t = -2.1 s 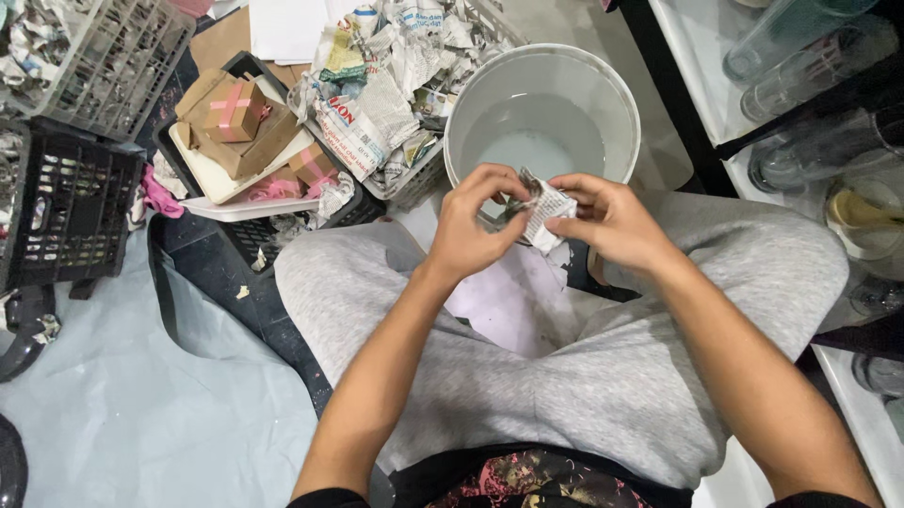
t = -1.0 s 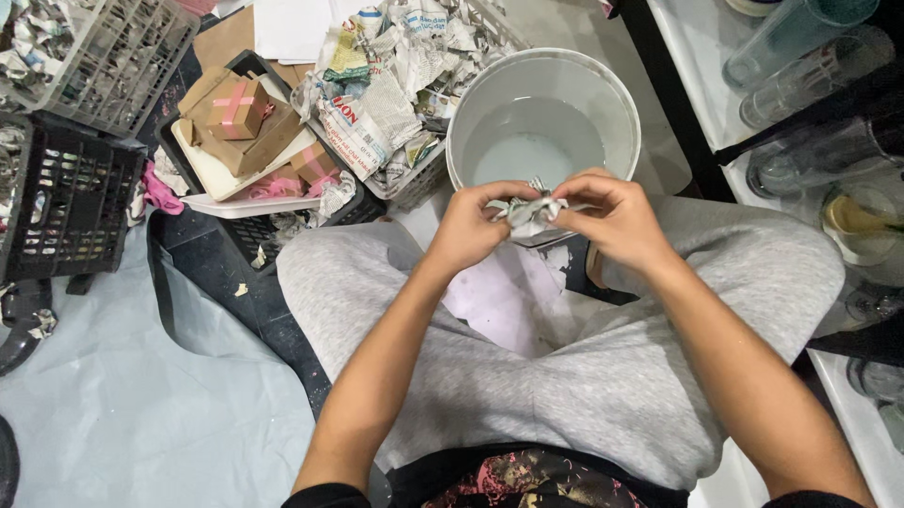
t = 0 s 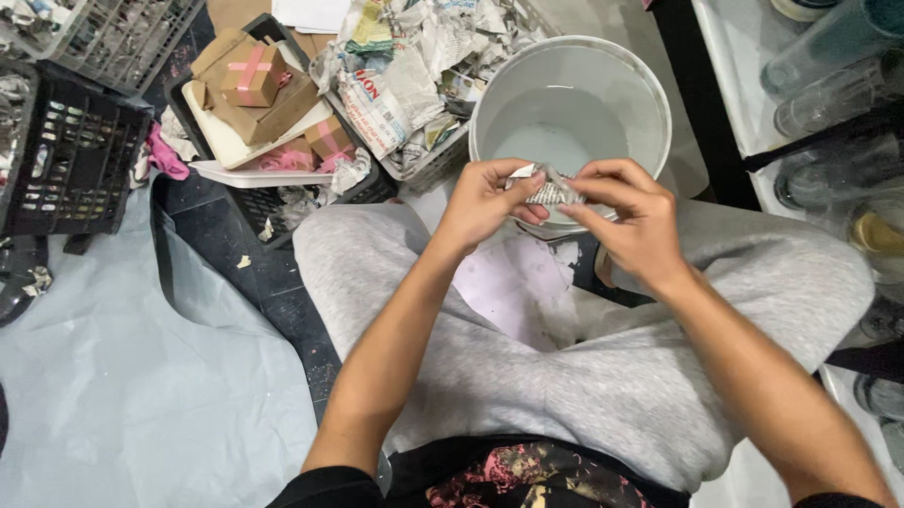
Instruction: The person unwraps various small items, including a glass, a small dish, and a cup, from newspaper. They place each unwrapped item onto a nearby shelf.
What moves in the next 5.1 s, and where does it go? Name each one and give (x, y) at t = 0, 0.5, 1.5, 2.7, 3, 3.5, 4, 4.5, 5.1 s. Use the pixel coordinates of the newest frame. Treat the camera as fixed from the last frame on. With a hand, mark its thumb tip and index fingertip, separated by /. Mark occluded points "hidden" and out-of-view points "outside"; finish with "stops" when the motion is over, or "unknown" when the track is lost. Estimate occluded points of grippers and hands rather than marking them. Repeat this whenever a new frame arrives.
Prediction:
small crumpled newspaper scrap: (548, 190) (469, 45) hidden hidden hidden hidden hidden hidden hidden
newspaper sheet with blue and pink print: hidden hidden hidden outside outside (775, 354) (547, 222) (537, 209) (538, 214)
left hand: (538, 177)/(550, 171) (410, 122)/(407, 108) (726, 360)/(757, 348) outside outside (754, 336)/(762, 288) (526, 239)/(523, 173) (517, 194)/(514, 162) (512, 202)/(501, 160)
right hand: (567, 208)/(569, 173) (489, 119)/(500, 71) (822, 428)/(855, 416) outside outside (763, 411)/(783, 388) (551, 280)/(564, 213) (549, 252)/(548, 225) (577, 292)/(575, 246)

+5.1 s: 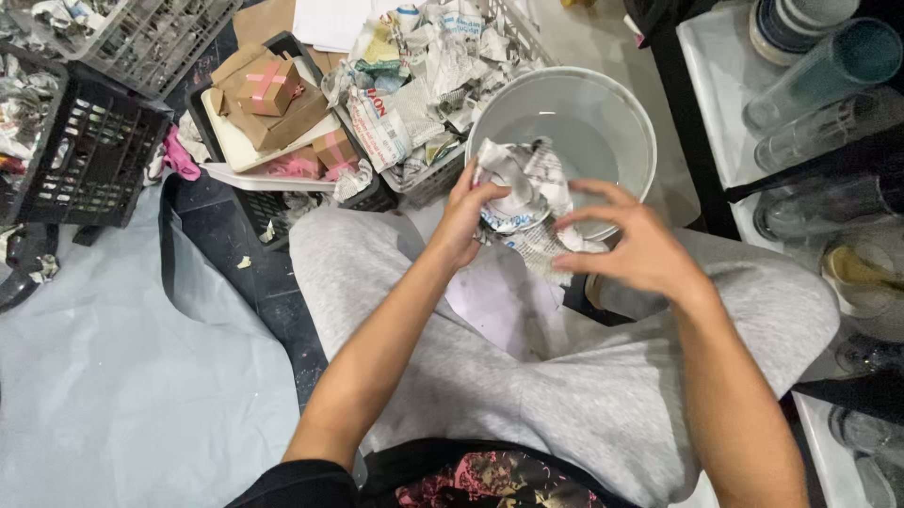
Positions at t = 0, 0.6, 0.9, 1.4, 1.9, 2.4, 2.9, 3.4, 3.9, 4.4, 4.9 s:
newspaper sheet with blue and pink print: (525, 200) (550, 223) (555, 225) (567, 225) (545, 246) (569, 232) (584, 218) (596, 187) (602, 172) (594, 164) (580, 152)
small pale green ceramic cup: hidden hidden hidden hidden hidden (558, 228) (558, 232) (557, 205) (567, 205) (556, 191) (548, 193)
left hand: (502, 190)/(493, 153) (533, 216)/(539, 168) (523, 210)/(530, 163) (520, 211)/(527, 163) (526, 227)/(545, 179) (518, 227)/(538, 193) (521, 232)/(545, 188) (522, 194)/(537, 176) (509, 186)/(530, 170) (486, 169)/(537, 171) (486, 175)/(536, 170)
right hand: (558, 272)/(557, 228) (554, 216)/(581, 147) (598, 183)/(611, 140) (630, 187)/(646, 130) (574, 250)/(573, 236) (648, 156)/(651, 152) (654, 138)/(676, 129) (713, 126)/(745, 105) (569, 229)/(561, 200) (515, 277)/(517, 263) (591, 228)/(607, 199)

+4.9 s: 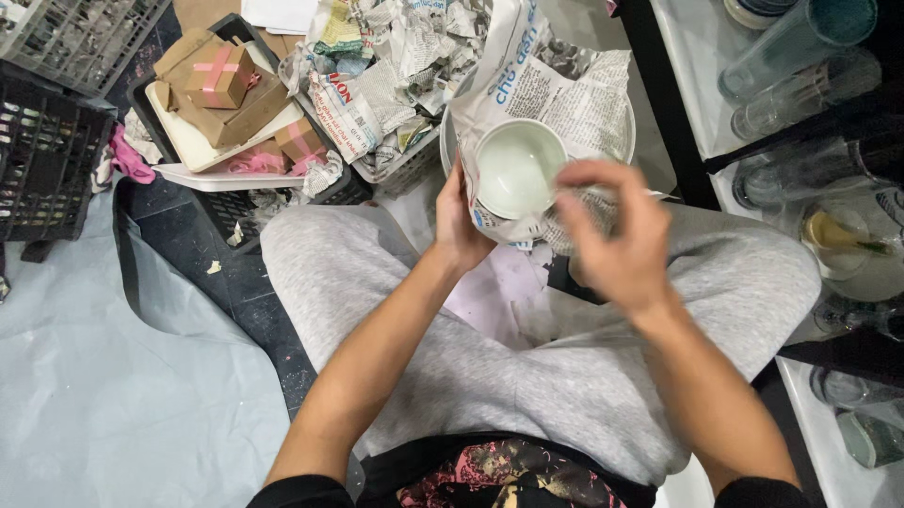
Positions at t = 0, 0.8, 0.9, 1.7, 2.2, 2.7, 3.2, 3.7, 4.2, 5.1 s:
newspaper sheet with blue and pink print: (551, 127) (533, 181) (537, 187) (645, 321) (752, 451) (764, 452) (768, 445) (695, 293) (533, 180) (526, 142)
small pale green ceramic cup: (518, 169) (561, 218) (573, 225) (856, 388) outside outside outside outside hidden hidden
left hand: (458, 157)/(509, 149) (500, 185)/(517, 154) (512, 188)/(524, 166) (678, 301)/(679, 241) (786, 422)/(806, 336) (773, 430)/(805, 384) (760, 429)/(796, 377) (679, 286)/(697, 225) (497, 169)/(472, 73) (498, 182)/(517, 126)
right hand: (560, 201)/(573, 170) (579, 199)/(575, 175) (588, 207)/(582, 182) (753, 380)/(747, 348) (827, 486)/(832, 497) (861, 471)/(870, 475) outside (731, 354)/(844, 287) (560, 172)/(561, 130) (557, 165)/(586, 94)

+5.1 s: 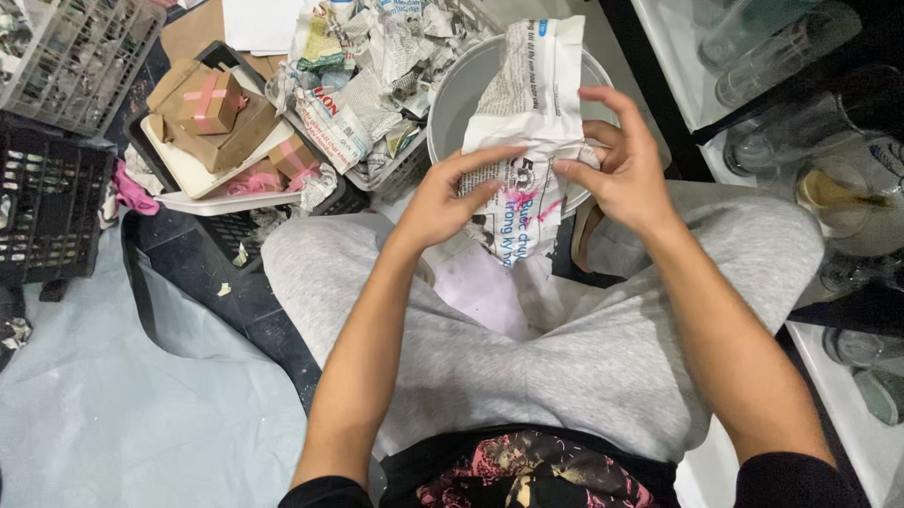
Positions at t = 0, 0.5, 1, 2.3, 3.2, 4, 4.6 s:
newspaper sheet with blue and pink print: (527, 148) (525, 171) (528, 189) (530, 177) (568, 198) (553, 204) (528, 194)
left hand: (503, 190)/(517, 134) (500, 191)/(489, 120) (503, 187)/(492, 147) (495, 206)/(496, 186) (535, 240)/(521, 206) (542, 233)/(547, 175) (520, 210)/(516, 182)
right hand: (560, 168)/(583, 95) (549, 189)/(549, 143) (554, 167)/(557, 163) (563, 158)/(557, 144) (567, 223)/(580, 157) (553, 183)/(565, 137) (541, 201)/(539, 166)

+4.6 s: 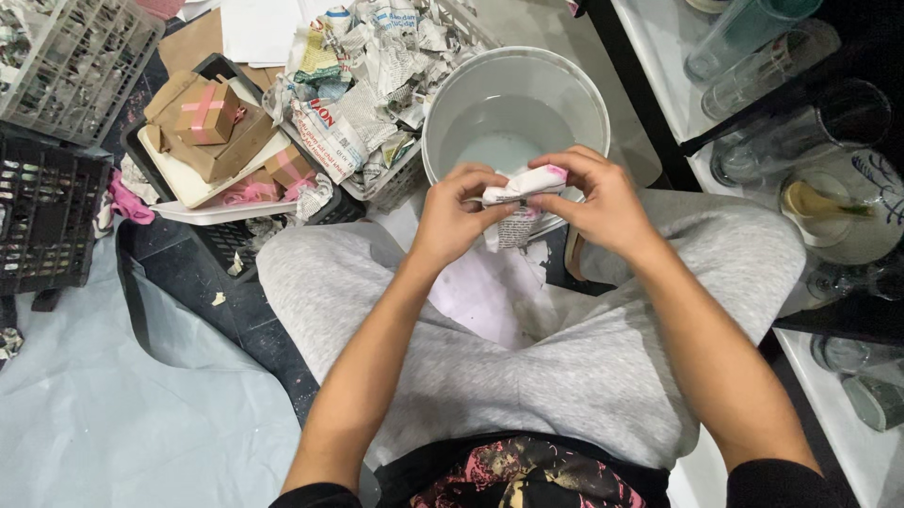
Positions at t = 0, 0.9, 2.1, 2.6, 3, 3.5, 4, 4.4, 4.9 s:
newspaper sheet with blue and pink print: (520, 195) (516, 203) (501, 184) (429, 101) (366, 112) hidden hidden hidden hidden
left hand: (511, 210)/(508, 182) (504, 175)/(513, 166) (489, 164)/(496, 126) (411, 98)/(400, 71) (268, 31)/(245, 5) (268, 15)/outside (284, 22)/(280, 4) (313, 18)/(312, 1) (507, 111)/(510, 89)
right hand: (533, 202)/(531, 167) (535, 190)/(535, 177) (515, 179)/(504, 172) (430, 118)/(429, 93) (387, 104)/(367, 96) (331, 131)/(332, 113) (327, 112)/(331, 87) (321, 127)/(328, 101) (535, 165)/(534, 145)

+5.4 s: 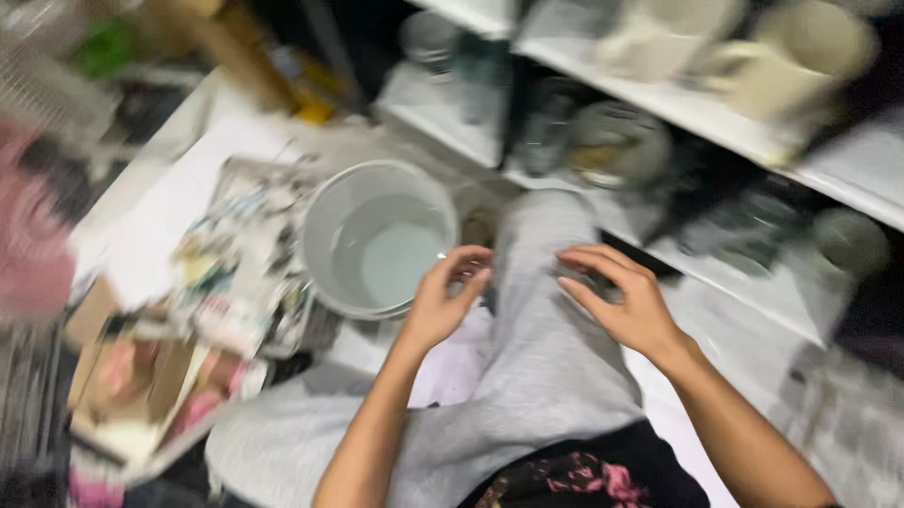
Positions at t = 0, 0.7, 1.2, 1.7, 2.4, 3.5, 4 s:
newspaper-wrapped item with green print: hidden outside outside (895, 280) (364, 325) (383, 321) (393, 312)
left hand: (486, 276)/(487, 256) (861, 275)/(898, 216) (804, 276)/(823, 225) (700, 279)/(721, 269) (349, 317)/(349, 295) (393, 308)/(375, 274) (391, 289)/(369, 279)
right hand: (566, 286)/(565, 259) outside (884, 90)/outside (760, 292)/(785, 245) (400, 331)/(365, 296) (403, 291)/(402, 270) (399, 327)/(384, 252)

